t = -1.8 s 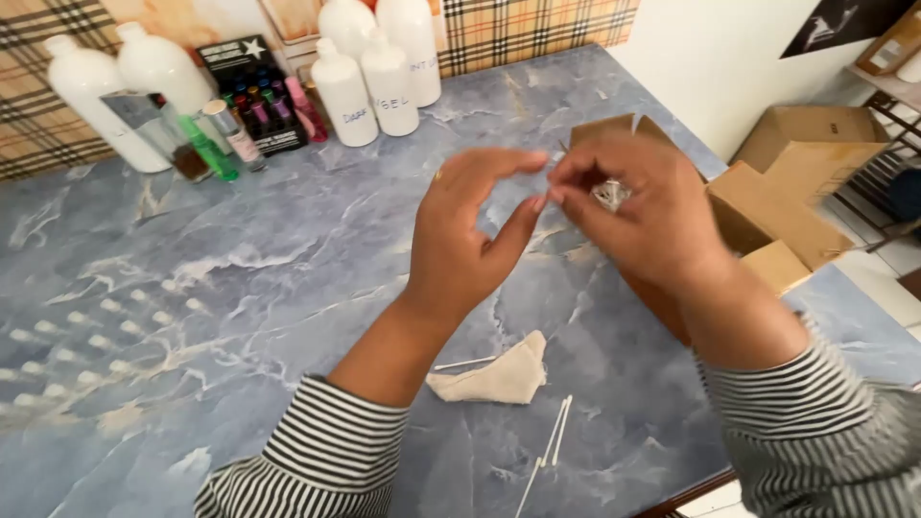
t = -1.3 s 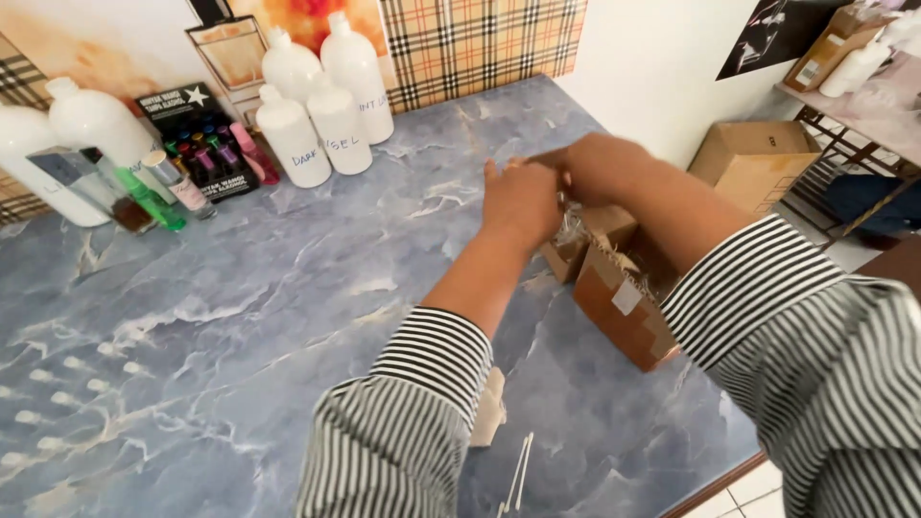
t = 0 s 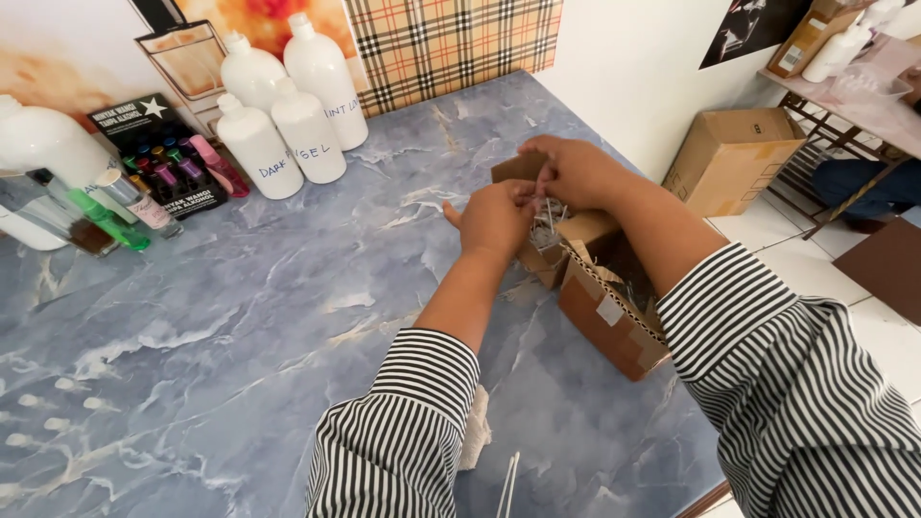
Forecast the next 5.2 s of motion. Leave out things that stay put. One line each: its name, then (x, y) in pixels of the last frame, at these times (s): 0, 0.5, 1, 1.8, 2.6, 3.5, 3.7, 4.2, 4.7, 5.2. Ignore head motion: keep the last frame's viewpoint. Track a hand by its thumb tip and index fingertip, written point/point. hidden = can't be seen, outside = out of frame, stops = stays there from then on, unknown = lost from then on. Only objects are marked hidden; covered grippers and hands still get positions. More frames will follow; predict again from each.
small white spray pump cap: (547, 201) (505, 183) (390, 340) (377, 354) (381, 355) (385, 364) (389, 362) (381, 363) stops
left hand: (536, 202)/(539, 187) (512, 198)/(507, 172) (397, 350)/(388, 306) (388, 372)/(363, 334) (384, 375)/(380, 352) (370, 373)/(375, 355) (394, 382)/(379, 357) (391, 375)/(377, 355) (379, 371)/(369, 348) (384, 374)/(372, 347)
right hand: (548, 187)/(522, 152) (514, 167)/(489, 103) (394, 322)/(340, 264) (399, 372)/(384, 330) (406, 365)/(378, 351) (402, 356)/(399, 353) (400, 356)/(396, 354) (393, 371)/(392, 374) (390, 379)/(394, 382) (388, 382)/(394, 385)

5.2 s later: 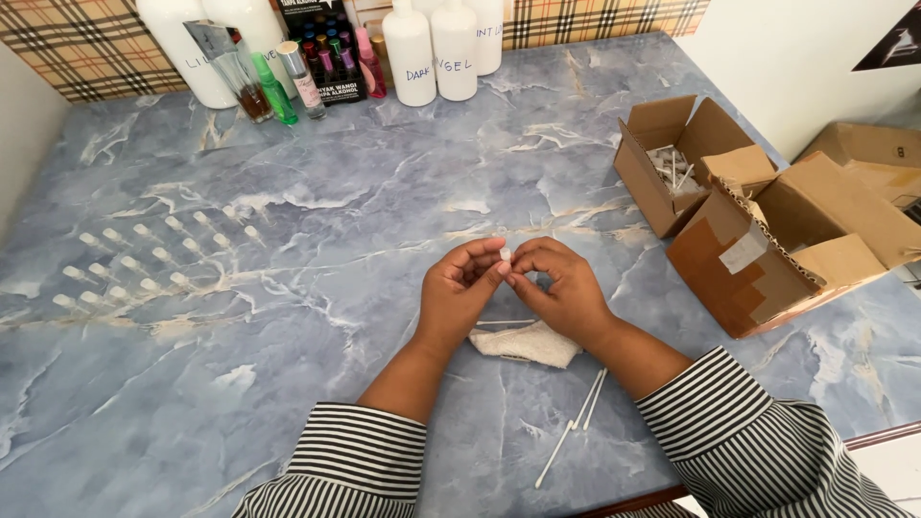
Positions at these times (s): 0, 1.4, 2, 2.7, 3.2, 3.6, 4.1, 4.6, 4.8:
off-white cloth: (530, 344) (523, 297) (532, 308) (527, 299) (518, 303) (525, 319) (531, 325) stops
small white spray pump cap: (505, 253) hidden (469, 242) (504, 271) (503, 267) (508, 271) hidden hidden hidden
left hand: (506, 265)/(500, 240) (510, 272)/(498, 252) (478, 246)/(466, 235) (514, 277)/(503, 266) (513, 274)/(501, 259) (516, 279)/(508, 259) (516, 281)/(508, 251) (513, 274)/(506, 256) (521, 282)/(512, 261)
right hand: (507, 274)/(511, 278) (529, 260)/(536, 244) (524, 289)/(521, 252) (532, 269)/(525, 242) (515, 271)/(510, 254) (517, 283)/(517, 274) (519, 289)/(520, 282) stops

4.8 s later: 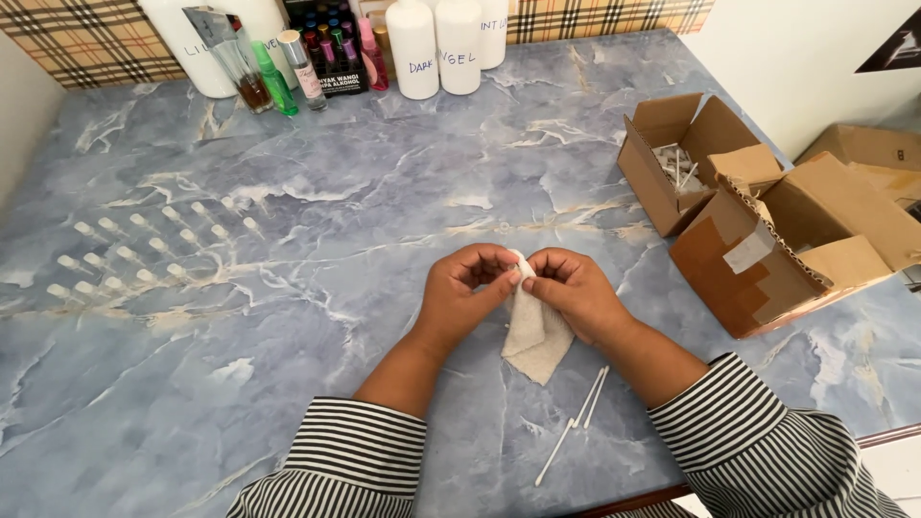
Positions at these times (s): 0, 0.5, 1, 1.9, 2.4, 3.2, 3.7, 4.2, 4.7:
off-white cloth: (534, 325) (530, 354) (521, 349) stops
small white spray pump cap: hidden (476, 237) (498, 250) (503, 253) (497, 252) (502, 259) (502, 259) (502, 258) (483, 239)
white cotton swab: (553, 452) (553, 452) (553, 452) (526, 439) (522, 313) (504, 300) stops
white cotton swab: (587, 397) (587, 397) (587, 397) hidden hidden (515, 252) (514, 254) (514, 254) (528, 309)
left hand: (525, 278)/(517, 256) (476, 240)/(478, 227) (500, 259)/(495, 234) (503, 263)/(505, 246) (503, 260)/(500, 242) (508, 265)/(506, 245) (507, 264)/(504, 241) (506, 264)/(503, 239) (488, 249)/(484, 231)
right hand: (520, 286)/(520, 279) (500, 321)/(496, 303) (548, 295)/(543, 281) (563, 405)/(561, 410) (526, 275)/(521, 270) (529, 248)/(501, 222) (525, 250)/(499, 212) (526, 254)/(500, 207) (529, 301)/(520, 288)

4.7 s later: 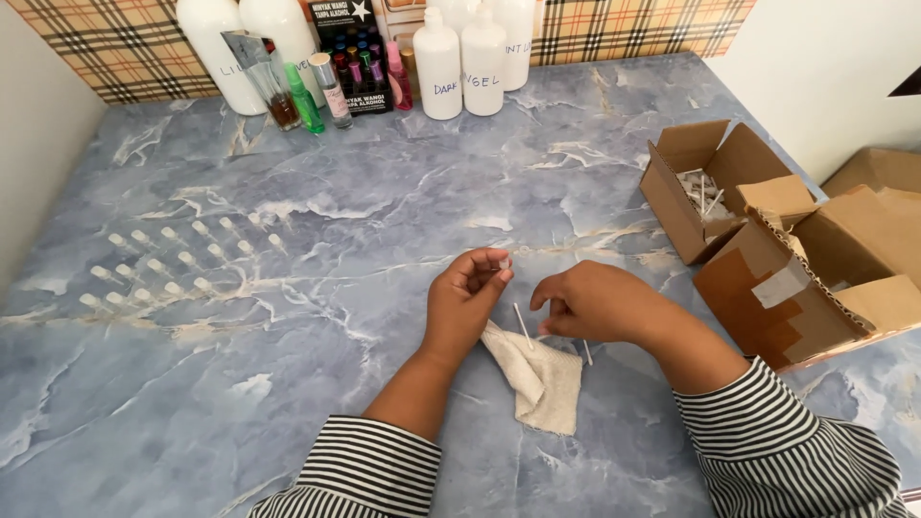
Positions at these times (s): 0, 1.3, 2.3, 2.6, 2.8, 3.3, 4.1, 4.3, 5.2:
small white spray pump cap: (504, 263) (528, 236) (526, 243) (522, 248) (521, 250) (521, 241) (535, 213) stops
small clear glass vial: hidden (525, 255) (527, 253) (525, 252) (524, 252) (522, 250) (536, 231) stops
white cotton swab: (547, 335) (568, 344) stops
left hand: (508, 273)/(504, 255) (529, 245)/(528, 229) (526, 264)/(523, 222) (524, 264)/(523, 226) (524, 264)/(522, 228) (521, 256)/(518, 222) (528, 238)/(527, 220) (531, 244)/(521, 220) (519, 234)/(522, 221)
right hand: (548, 327)/(539, 313) (536, 241)/(522, 223) (536, 250)/(526, 226) (533, 247)/(527, 244) (532, 251)/(529, 251) (529, 265)/(517, 237) (531, 243)/(531, 204) stops

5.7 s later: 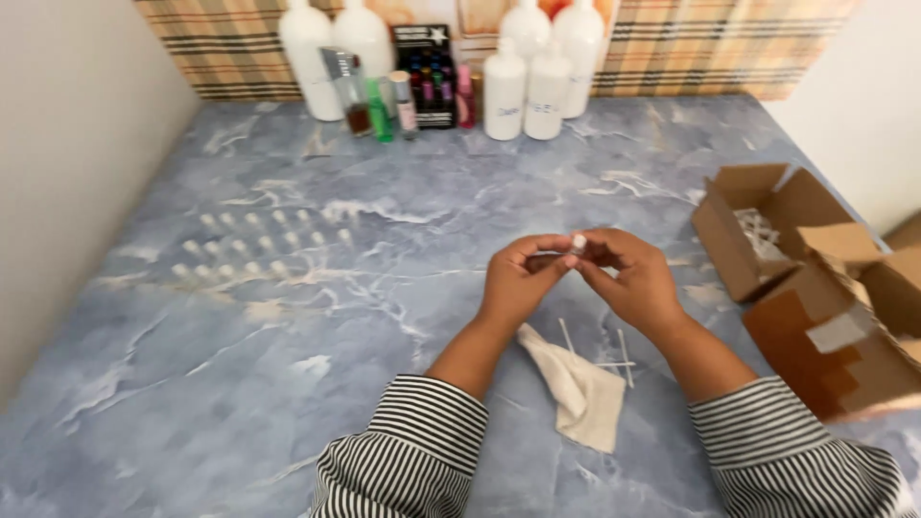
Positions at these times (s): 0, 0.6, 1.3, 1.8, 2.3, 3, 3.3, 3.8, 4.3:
small white spray pump cap: (578, 240) (333, 257) (296, 264) (296, 264) (300, 263) stops
small clear glass vial: (574, 253) (339, 272) (304, 276) (305, 277) (307, 275) stops
left hand: (575, 260)/(567, 240) (339, 284)/(334, 261) (321, 308)/(301, 278) (321, 309)/(298, 278) (319, 322)/(320, 320) (561, 287)/(570, 259) (580, 304)/(596, 292) stops
right hand: (579, 262)/(578, 235) (353, 275)/(347, 256) (321, 283)/(317, 270) (326, 280)/(321, 264) (340, 290)/(342, 285) (548, 315)/(545, 297) (538, 328)/(533, 311) (537, 336)/(526, 312) (538, 342)/(528, 322)

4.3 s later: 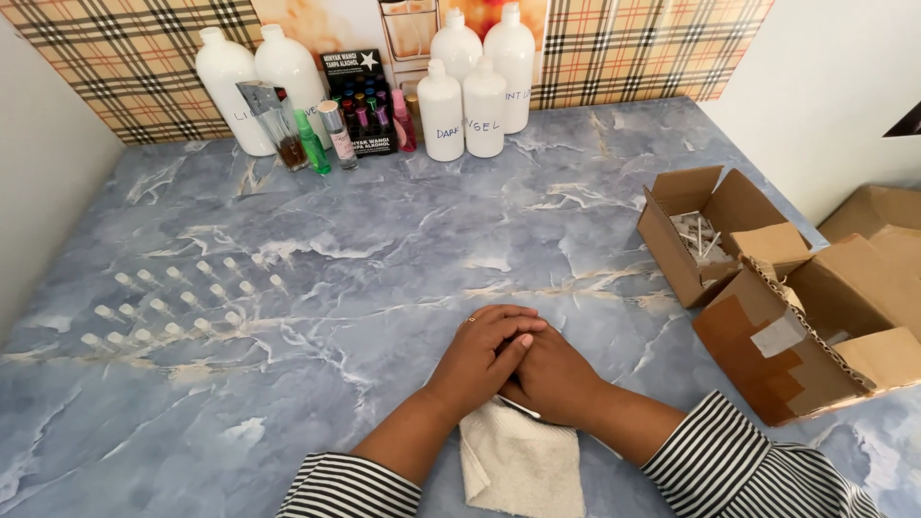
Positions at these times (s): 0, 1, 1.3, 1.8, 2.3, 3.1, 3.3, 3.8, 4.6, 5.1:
small clear glass vial: hidden hidden hidden hidden hidden hidden hidden hidden (810, 271) (851, 252)
left hand: (528, 338)/(544, 328) (558, 303)/(582, 284) (789, 250)/(824, 208) (787, 274)/(791, 272) (764, 285)/(766, 277) (780, 290)/(783, 284) (796, 285)/(803, 288) (780, 272)/(796, 269) (820, 281)/(835, 257) (844, 271)/(869, 230)
right hand: (490, 379)/(479, 356) (528, 325)/(529, 312) (707, 263)/(698, 245) (802, 288)/(798, 282) (794, 310)/(788, 315) (785, 319)/(779, 302) (791, 322)/(778, 294) (790, 307)/(789, 294) (810, 285)/(816, 266) (830, 281)/(857, 233)

